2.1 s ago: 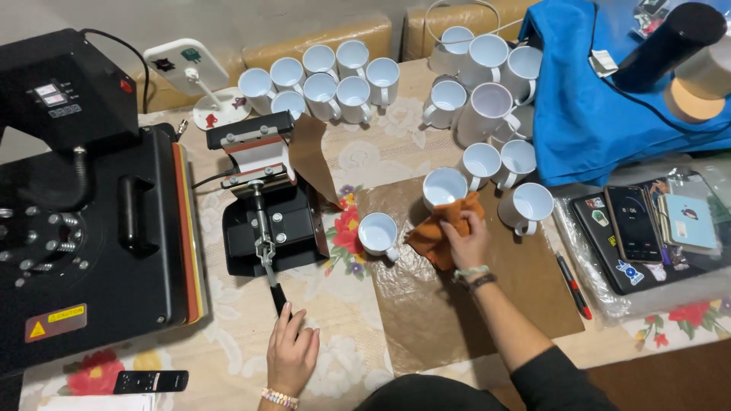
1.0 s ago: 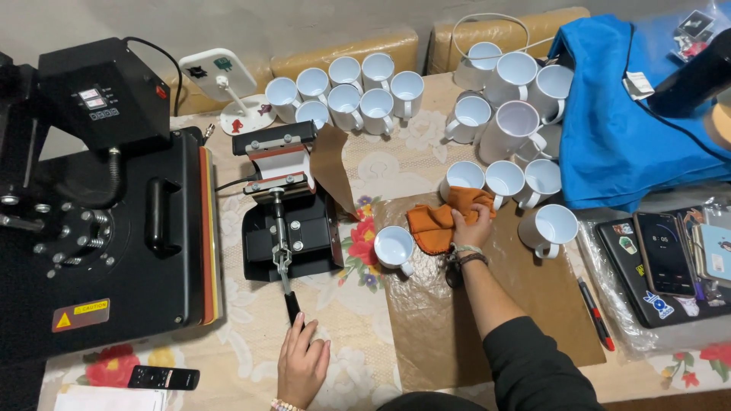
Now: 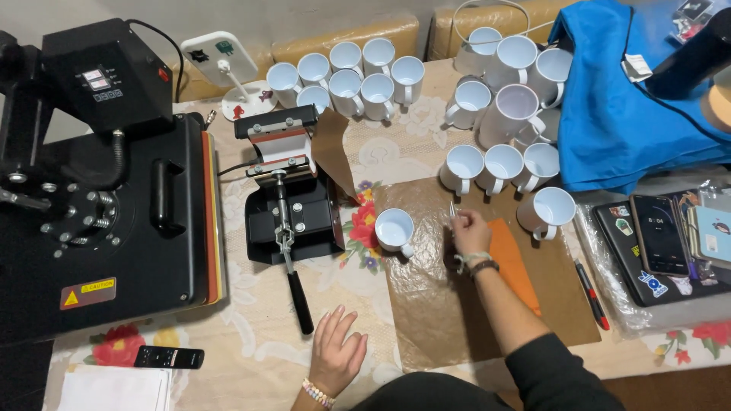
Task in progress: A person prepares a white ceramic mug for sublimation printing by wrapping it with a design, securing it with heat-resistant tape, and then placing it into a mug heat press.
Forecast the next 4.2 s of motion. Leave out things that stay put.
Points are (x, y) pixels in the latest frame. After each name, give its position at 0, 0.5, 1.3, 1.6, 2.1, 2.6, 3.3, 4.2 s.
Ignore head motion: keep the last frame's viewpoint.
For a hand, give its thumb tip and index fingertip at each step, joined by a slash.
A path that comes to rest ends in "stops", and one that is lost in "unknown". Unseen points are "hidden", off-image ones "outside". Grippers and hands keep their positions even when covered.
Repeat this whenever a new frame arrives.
white ceramic mug: (461, 168) (461, 168) (466, 182) stops
white ceramic mug: (394, 231) (394, 231) (394, 231) (394, 231) (394, 231) (395, 234) (421, 268) (454, 282)
brown protective sheet strip: (333, 153) (333, 153) (333, 153) (333, 153) (333, 153) (333, 153) (335, 157) (376, 224)
left hand: (366, 336)/(361, 339) (360, 336)/(356, 340) (360, 334)/(354, 341) (356, 335)/(351, 340) (360, 337)/(354, 343) (367, 336)/(363, 340) (383, 209)/(360, 198) (389, 250)/(380, 220)
right hand: (450, 218)/(455, 218) (448, 227)/(456, 232) (460, 211)/(470, 211) (474, 224)/(478, 225) (426, 265)/(436, 260) (406, 265)/(411, 258) (454, 319)/(452, 306) (460, 280)/(464, 288)

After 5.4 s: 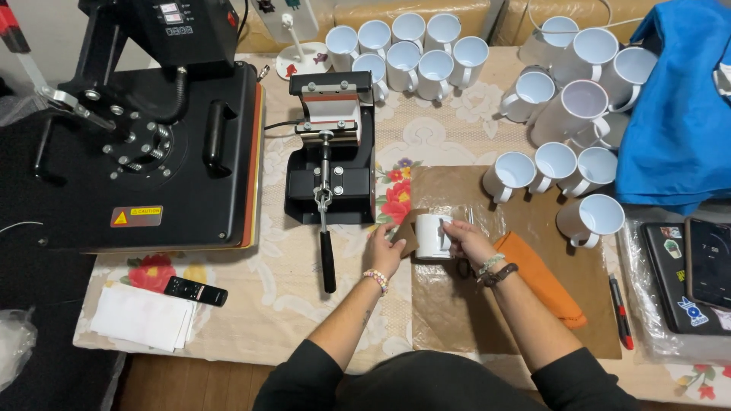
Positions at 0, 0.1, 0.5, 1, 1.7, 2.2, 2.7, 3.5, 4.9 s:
white ceramic mug: (434, 236) (432, 236) (434, 237) (437, 239) (463, 237) stops
black-handled scissors: (463, 266) (463, 266) (463, 266) (470, 254) (497, 242) (507, 252) (511, 293) (558, 314) (372, 119)
brown protective sheet strip: (407, 232) (405, 231) (417, 234) (423, 237) (416, 234) (408, 231) (397, 237) stops
left hand: (405, 243)/(395, 228) (406, 238)/(394, 229) (415, 231)/(404, 225) (427, 240)/(404, 220) (420, 236)/(402, 222) (409, 255)/(384, 220) (493, 286)/(494, 291) (524, 300)/(521, 300) (405, 281)/(419, 279)
right hand: (442, 223)/(444, 233) (441, 223)/(442, 233) (441, 226)/(440, 235) (455, 282)/(481, 252) (471, 265)/(502, 260) (489, 274)/(508, 256) (517, 329)/(521, 279) (572, 347)/(582, 299) (370, 129)/(376, 106)

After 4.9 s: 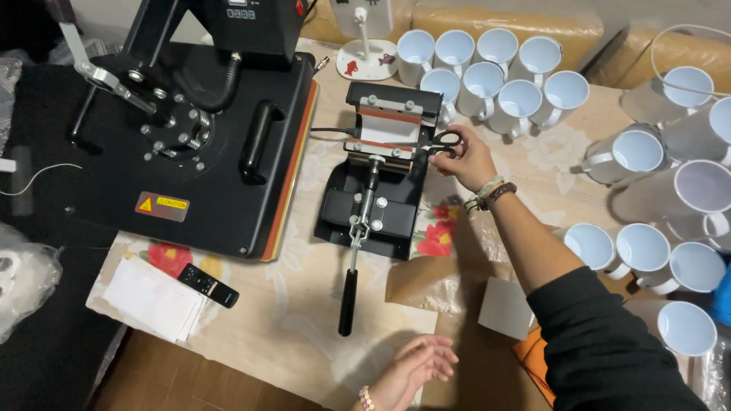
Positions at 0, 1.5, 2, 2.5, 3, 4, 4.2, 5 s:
white ceramic mug: (507, 308) (507, 308) (507, 300) (503, 333) (488, 320) (471, 340) (473, 340) (498, 368)
black-handled scissors: (436, 146) (619, 394) stops
brown protective sheet strip: (428, 282) (428, 282) (439, 284) (444, 314) (470, 315) (466, 351) (468, 350) (472, 354)
white paper sheet: (388, 130) (490, 203) stops
left hand: (435, 348)/(451, 346) (415, 322)/(401, 308) (410, 297)/(407, 295) (421, 331)/(420, 333) (481, 339)/(458, 329) (470, 361)/(466, 291) (475, 362)/(461, 280) (453, 338)/(479, 308)
right hand: (432, 159)/(444, 132) (593, 408)/(597, 393) (524, 307)/(531, 309) (524, 328)/(532, 322) (484, 300)/(491, 307) (484, 357)/(502, 360) (494, 356)/(510, 343) (492, 408)/(515, 366)

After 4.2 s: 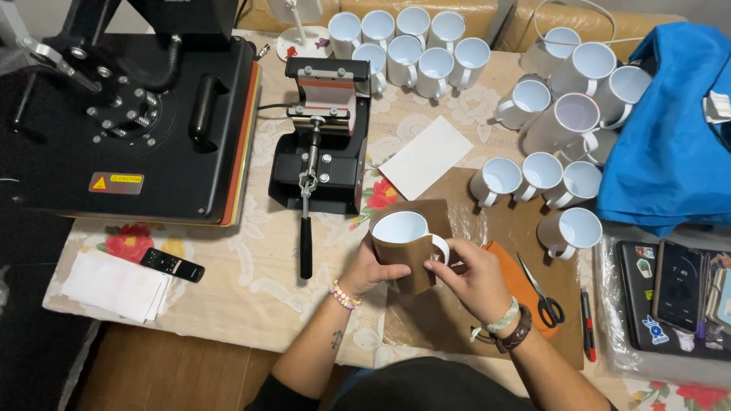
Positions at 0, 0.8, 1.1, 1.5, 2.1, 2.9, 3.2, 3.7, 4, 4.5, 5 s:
white ceramic mug: (404, 245) (419, 252) (418, 249) (427, 255) (425, 261) (430, 247) (434, 243) (450, 259) (456, 266) (445, 252) (432, 257)
brown protective sheet strip: (405, 261) (403, 254) (414, 260) (427, 277) (407, 261) (415, 254) (432, 258) (448, 268) (454, 278) (443, 261) (432, 258)
white paper sheet: (425, 158) (425, 158) (425, 158) (425, 158) (425, 158) (425, 158) (425, 158) (425, 158) (426, 159) (409, 228) (413, 259)
left hand: (415, 274)/(399, 214) (392, 252)/(415, 232) (415, 259)/(412, 220) (439, 289)/(426, 220) (396, 254)/(435, 233) (439, 265)/(424, 213) (457, 266)/(404, 210) (404, 203)/(410, 210) (410, 189)/(410, 197) (387, 253)/(384, 257) (410, 264)/(407, 260)
right hand: (427, 263)/(439, 251) (423, 292)/(434, 250) (450, 276)/(446, 257) (457, 275)/(464, 262) (446, 298)/(455, 273) (467, 294)/(466, 262) (457, 275)/(467, 254) (467, 275)/(477, 264) (477, 286)/(482, 279) (464, 265)/(471, 260) (435, 261)/(445, 258)

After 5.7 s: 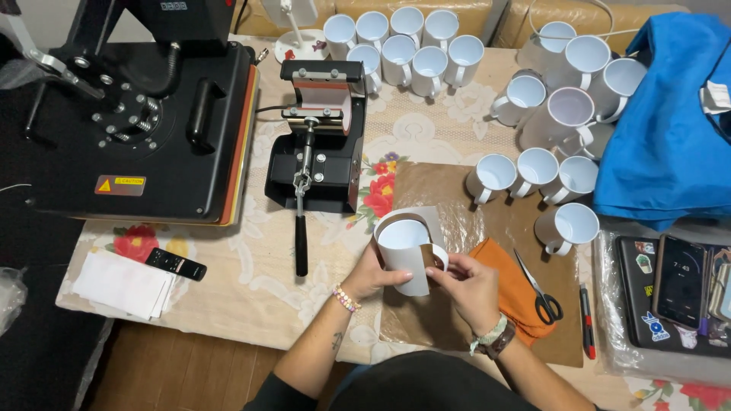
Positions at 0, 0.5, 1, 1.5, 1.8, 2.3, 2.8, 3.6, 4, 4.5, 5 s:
white ceramic mug: (407, 251) (394, 275) (400, 285) (403, 260) (402, 257) (402, 259) (407, 257) (451, 281) (473, 309) (485, 316) (416, 194)
brown protective sheet strip: (425, 256) (426, 265) (437, 280) (392, 262) (398, 265) (400, 266) (396, 260) (443, 240) (462, 263) (481, 271) (429, 191)
white paper sheet: (405, 266) (378, 307) (387, 326) (376, 270) (379, 276) (383, 277) (386, 270) (496, 332) (528, 365) (555, 369) (410, 212)
left hand: (419, 279)/(404, 223) (415, 314)/(397, 231) (410, 322)/(405, 238) (381, 266)/(409, 239) (391, 275)/(408, 239) (397, 278)/(408, 235) (388, 259)/(418, 238) (476, 316)/(416, 243) (502, 360)/(457, 258) (519, 364)/(492, 266) (366, 255)/(351, 237)
right hand: (423, 271)/(437, 256) (437, 296)/(440, 293) (444, 302)/(451, 295) (419, 330)/(474, 269) (413, 311)/(437, 271) (415, 306)/(432, 278) (449, 292)/(455, 252) (479, 300)/(478, 281) (493, 323)/(494, 295) (499, 326)/(507, 310) (435, 213)/(447, 197)

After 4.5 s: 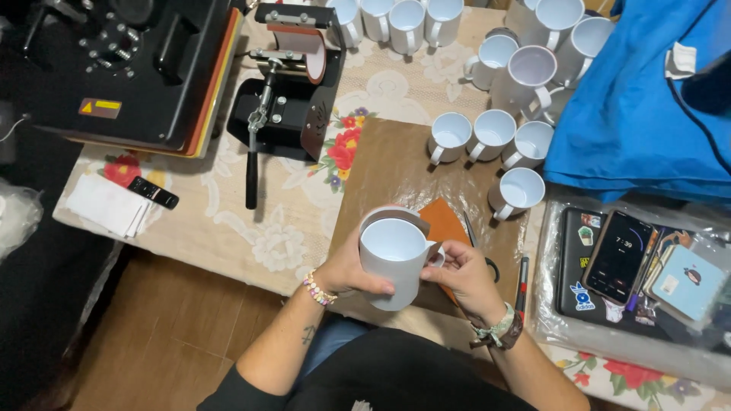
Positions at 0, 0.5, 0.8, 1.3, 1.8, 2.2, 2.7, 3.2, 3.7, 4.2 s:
white ceramic mug: (394, 258) (353, 140) (356, 65) (358, 71) (354, 71) (352, 67) (347, 64) (334, 60) (309, 54) (302, 52)
brown protective sheet strip: (397, 216) (365, 138) (346, 54) (352, 63) (347, 65) (347, 64) (343, 63) (329, 61) (304, 56) (295, 55)
white paper sheet: (392, 281) (353, 158) (355, 77) (357, 81) (355, 82) (355, 79) (350, 76) (340, 74) (309, 63) (300, 62)
left hand: (402, 297)/(403, 210) (297, 192)/(289, 176) (281, 202)/(268, 201) (292, 206)/(274, 203) (293, 207)/(277, 204) (293, 207)/(276, 204) (293, 207)/(275, 204) (293, 208)/(278, 205) (281, 206)/(287, 194) (260, 193)/(266, 189)
right hand: (413, 273)/(426, 260) (368, 159)/(381, 145) (365, 73)/(377, 68) (365, 75)/(374, 70) (359, 71)/(372, 69) (358, 67)/(370, 66) (356, 66)/(364, 64) (343, 63)/(351, 60) (316, 57)/(326, 54) (304, 55)/(313, 53)

